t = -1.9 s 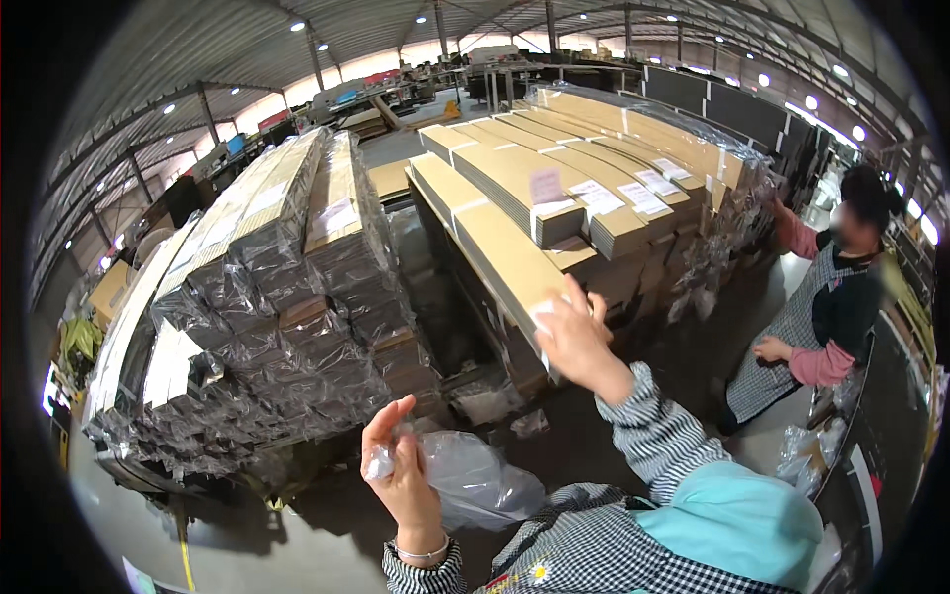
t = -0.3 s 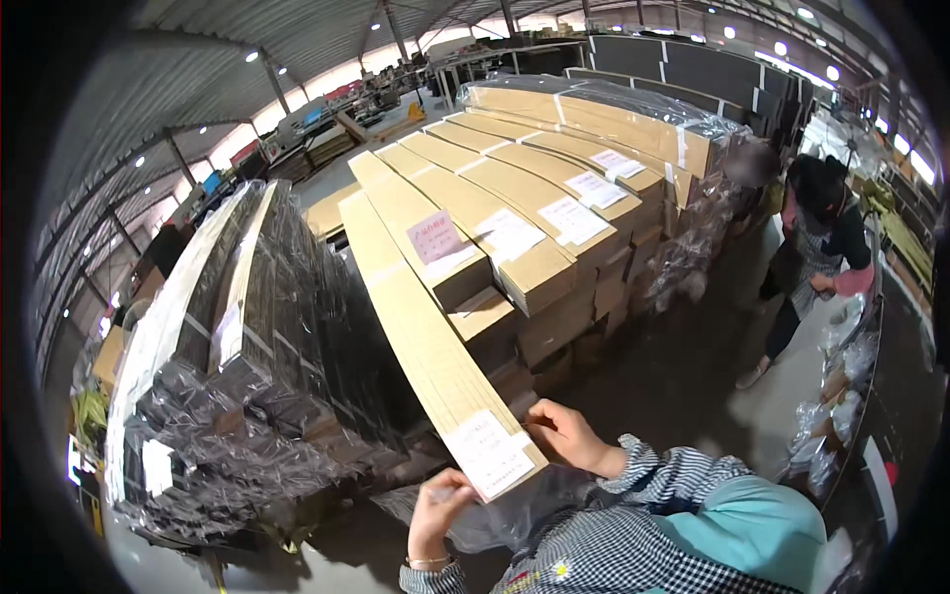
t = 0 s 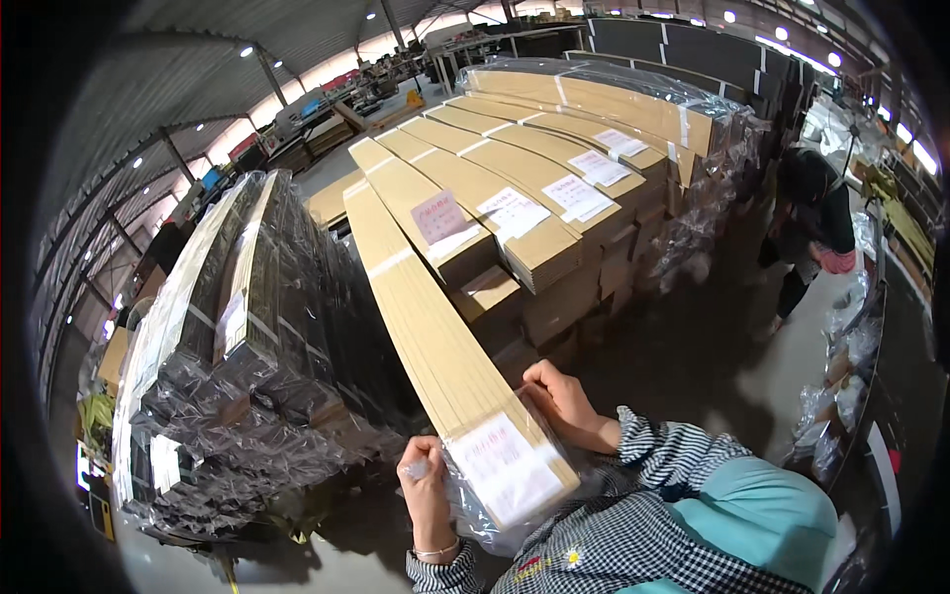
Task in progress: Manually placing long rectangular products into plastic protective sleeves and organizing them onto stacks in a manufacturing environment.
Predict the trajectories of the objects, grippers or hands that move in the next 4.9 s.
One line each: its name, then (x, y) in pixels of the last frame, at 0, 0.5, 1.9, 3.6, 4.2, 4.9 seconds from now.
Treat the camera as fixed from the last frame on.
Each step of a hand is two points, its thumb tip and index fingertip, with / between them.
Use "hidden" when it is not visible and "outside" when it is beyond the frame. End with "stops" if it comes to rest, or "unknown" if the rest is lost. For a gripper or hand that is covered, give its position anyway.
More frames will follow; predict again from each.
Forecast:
long brown cardboard bundle: (430, 334) (425, 326) (539, 496) (222, 242) stops
long brown cardboard bundle: hidden hidden (416, 234) (416, 234) (380, 285) (442, 337)
bunch of clear plastic sleeves: (497, 512) (473, 518) (510, 517) (315, 522) (379, 587) (492, 563)
left hand: (434, 436)/(442, 440) (469, 459)/(477, 474) (539, 522)/(541, 498) (289, 494)/(273, 480) (326, 544)/(302, 526) (468, 517)/(479, 522)
right hand: (524, 379)/(525, 375) (530, 419)/(526, 425) (562, 455)/(563, 447) (287, 211)/(291, 207) (463, 357)/(448, 318) (552, 533)/(568, 542)

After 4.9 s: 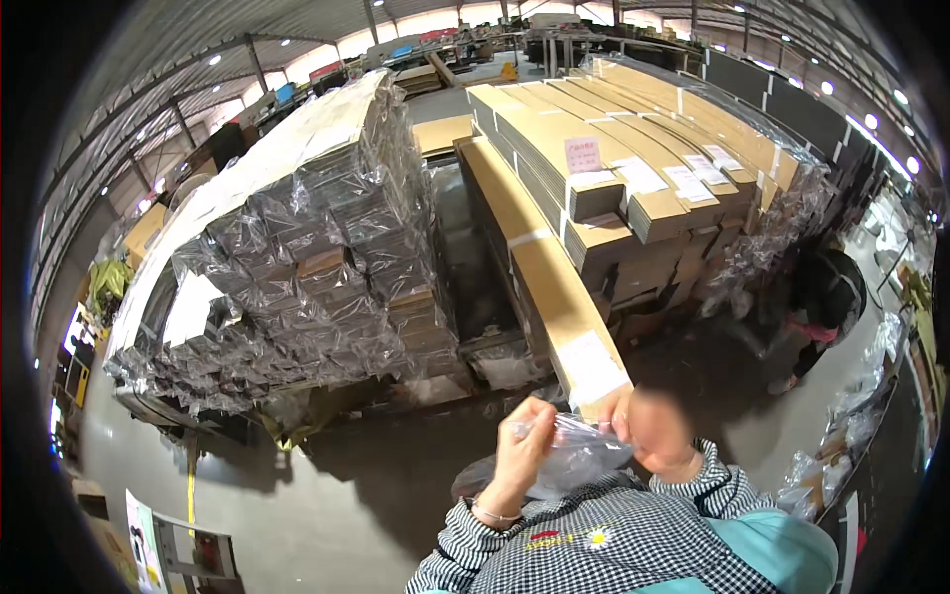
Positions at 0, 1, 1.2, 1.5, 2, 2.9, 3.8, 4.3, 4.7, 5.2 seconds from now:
long brown cardboard bundle: (542, 267) (542, 267) (537, 272) (533, 278) (486, 233) (541, 420) (457, 233) (457, 259) stops
long brown cardboard bundle: hidden hidden hidden hidden hidden (506, 222) (506, 222) (506, 222) (499, 216) (530, 268)
bunch of clear plastic sleeves: (564, 457) (561, 433) (552, 432) (559, 449) (554, 456) (524, 459) (388, 417) (406, 377) (431, 415) (499, 451)
left hand: (549, 408)/(554, 419) (539, 377)/(541, 380) (528, 357)/(529, 361) (517, 363)/(525, 379) (541, 416)/(529, 398) (517, 436)/(503, 454) (331, 410)/(326, 397) (374, 370)/(359, 351) (375, 396)/(364, 376) (445, 406)/(449, 384)
right hand: (645, 417)/(648, 438) (615, 347)/(615, 343) (612, 332)/(611, 329) (589, 345)/(585, 360) (584, 382)/(583, 372) (563, 454)/(579, 399) (448, 272)/(459, 267) (446, 290)/(453, 279) (521, 307)/(526, 274) (512, 438)/(508, 417)

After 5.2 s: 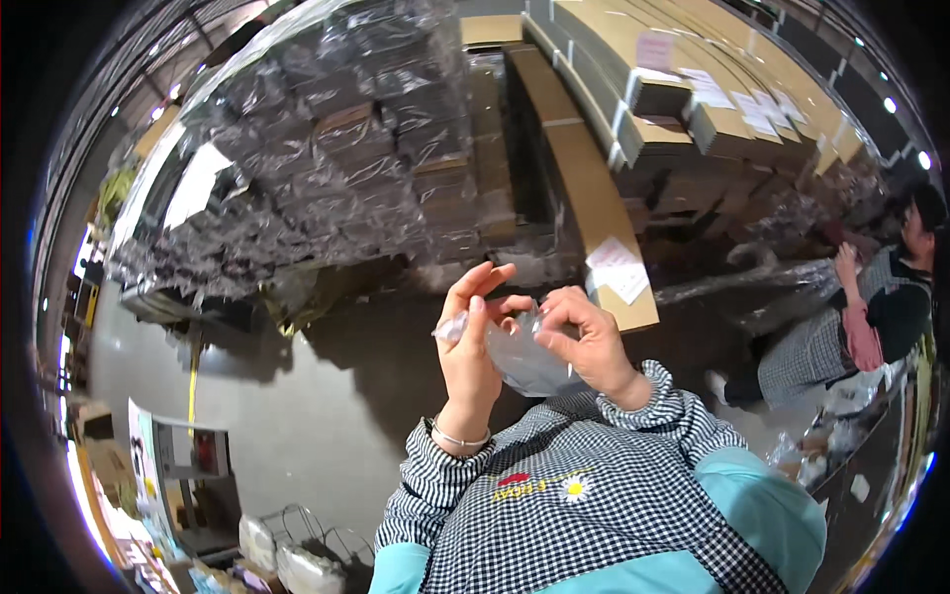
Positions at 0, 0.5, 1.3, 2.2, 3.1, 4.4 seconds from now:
long brown cardboard bundle: (576, 163) (576, 163) (576, 163) (576, 131) (579, 307) (503, 118)
bunch of clear plastic sleeves: (527, 356) (586, 374) (597, 351) hidden (548, 340) (437, 268)
left hand: (475, 293)/(482, 268) (577, 332)/(581, 345) (594, 321)/(593, 322) (574, 284)/(572, 295) (564, 322)/(552, 324) (392, 239)/(392, 239)
right hand: (543, 342)/(543, 318) (661, 332)/(661, 353) (655, 291)/(655, 288) (632, 278)/(628, 284) (616, 286)/(618, 271) (498, 143)/(507, 139)

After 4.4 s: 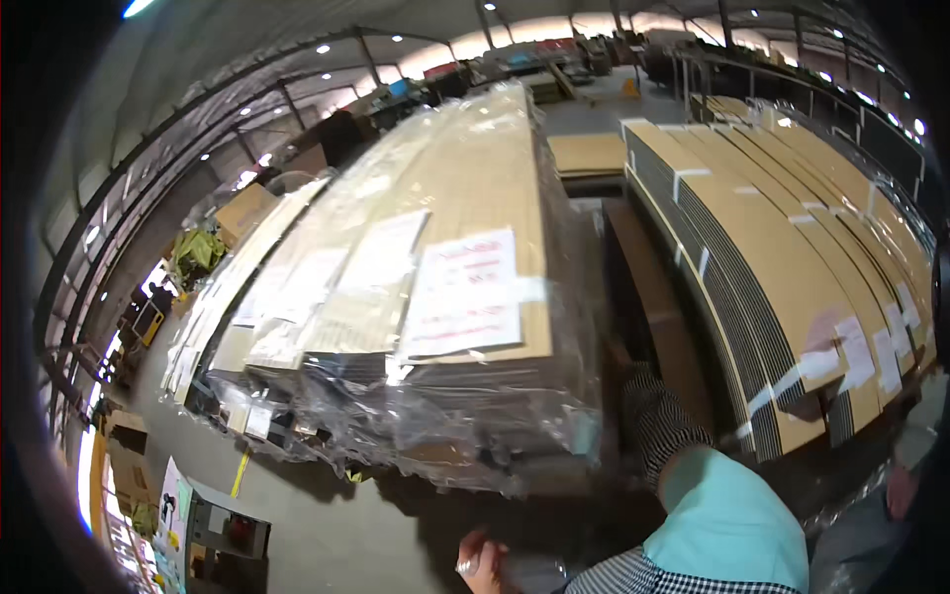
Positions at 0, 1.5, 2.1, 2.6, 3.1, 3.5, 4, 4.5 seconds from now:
long brown cardboard bundle: (597, 304) (597, 362) stops
long brown cardboard bundle: (661, 312) (661, 312) (661, 312) (657, 419) (624, 389) (663, 435) (648, 546) (640, 561)
bunch of clear plastic sleeves: (531, 572) outside outside (646, 584) (644, 585) (642, 586) (639, 587) hidden
left hand: (484, 539)/(483, 529) outside (671, 588)/(671, 589) (655, 541)/(653, 542) (644, 529)/(639, 532) (646, 554)/(640, 531) (627, 593)/(641, 580) unknown
right hand: (592, 339)/(602, 331) outside (731, 561)/(730, 563) (725, 522)/(723, 519) (696, 513)/(693, 512) (711, 517)/(703, 511) (693, 536)/(693, 534) outside/(653, 570)

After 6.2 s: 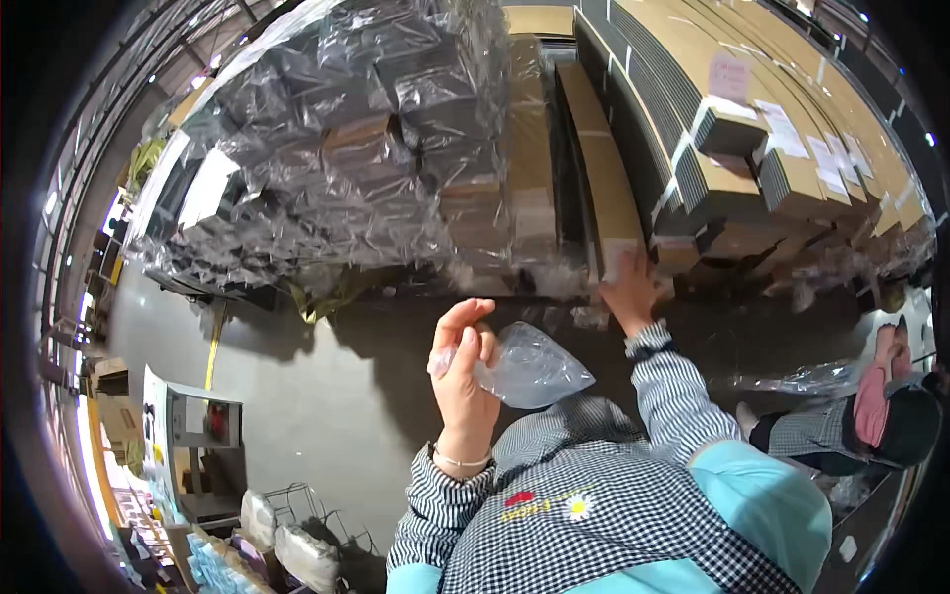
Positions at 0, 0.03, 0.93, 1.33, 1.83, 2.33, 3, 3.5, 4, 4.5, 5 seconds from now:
long brown cardboard bundle: (601, 171) (599, 177) (608, 213) (608, 213) (608, 213) (609, 197) (593, 208) (606, 159) (618, 325) (595, 340) (590, 167)
bunch of clear plastic sleeves: (531, 367) (529, 376) (603, 431) (611, 439) (599, 400) (578, 380) (550, 375) (554, 374) (561, 371) (570, 367) (484, 438)
left hand: (466, 337)/(461, 308) (471, 340)/(468, 310) (571, 409)/(579, 413) (584, 406)/(595, 421) (581, 392)/(587, 392) (589, 343)/(587, 336) (580, 349)/(575, 360) (574, 343)/(574, 335) (567, 344)/(561, 317) (572, 368)/(563, 377) (369, 323)/(344, 257)
right hand: (597, 284)/(619, 252) (601, 295)/(622, 265) (627, 413)/(626, 420) (650, 402)/(642, 403) (651, 378)/(649, 376) (647, 325)/(647, 322) (631, 357)/(629, 355) (636, 325)/(623, 318) (625, 319)/(624, 308) (618, 356)/(640, 321) (551, 387)/(575, 326)

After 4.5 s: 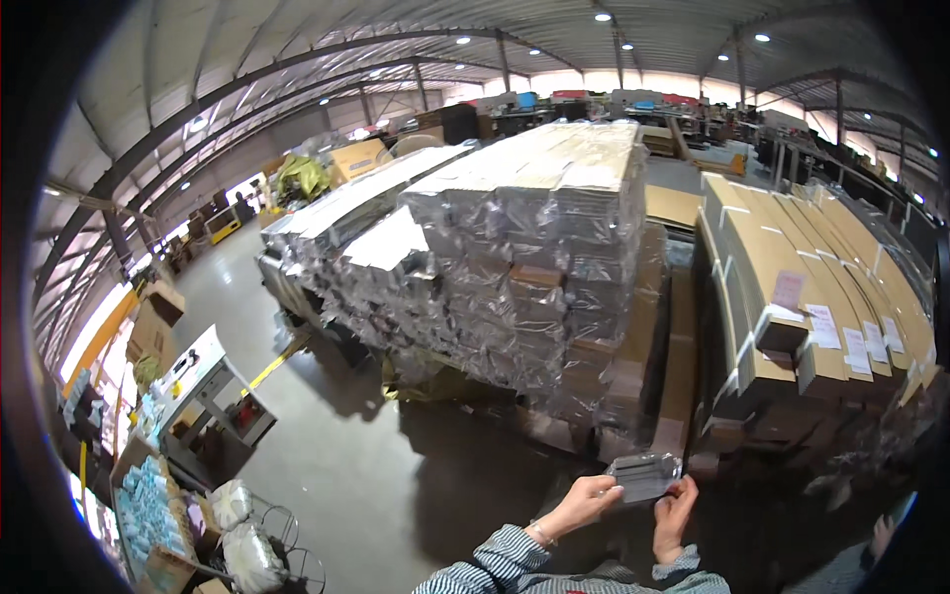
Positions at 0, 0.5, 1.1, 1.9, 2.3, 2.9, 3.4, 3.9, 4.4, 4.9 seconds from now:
long brown cardboard bundle: (644, 477) (678, 350) (645, 299) (632, 316) stops
long brown cardboard bundle: (678, 356) (678, 356) (678, 356) (680, 349) (667, 396) (667, 396) (667, 396) (669, 398) (662, 391) (679, 319)
bunch of clear plastic sleeves: (616, 497) (565, 484) (566, 468) (590, 456) (591, 496) (598, 548) (603, 536) (568, 497) (572, 510) hidden
left hand: (620, 493)/(609, 500) (533, 386)/(522, 347) (567, 428)/(572, 421) (566, 413)/(569, 400) (568, 439)/(581, 429) (577, 532)/(567, 542) (609, 513)/(609, 514) (619, 499)/(615, 502) (614, 491)/(605, 496) (597, 507)/(600, 498)
right hand: (656, 500)/(682, 479) (593, 511)/(629, 472) (657, 278)/(651, 282) (647, 448)/(676, 426) (607, 476)/(608, 474) (641, 548)/(641, 551) (661, 519)/(657, 521) (652, 520)/(653, 523) (647, 500)/(644, 502) (645, 496)/(642, 494)

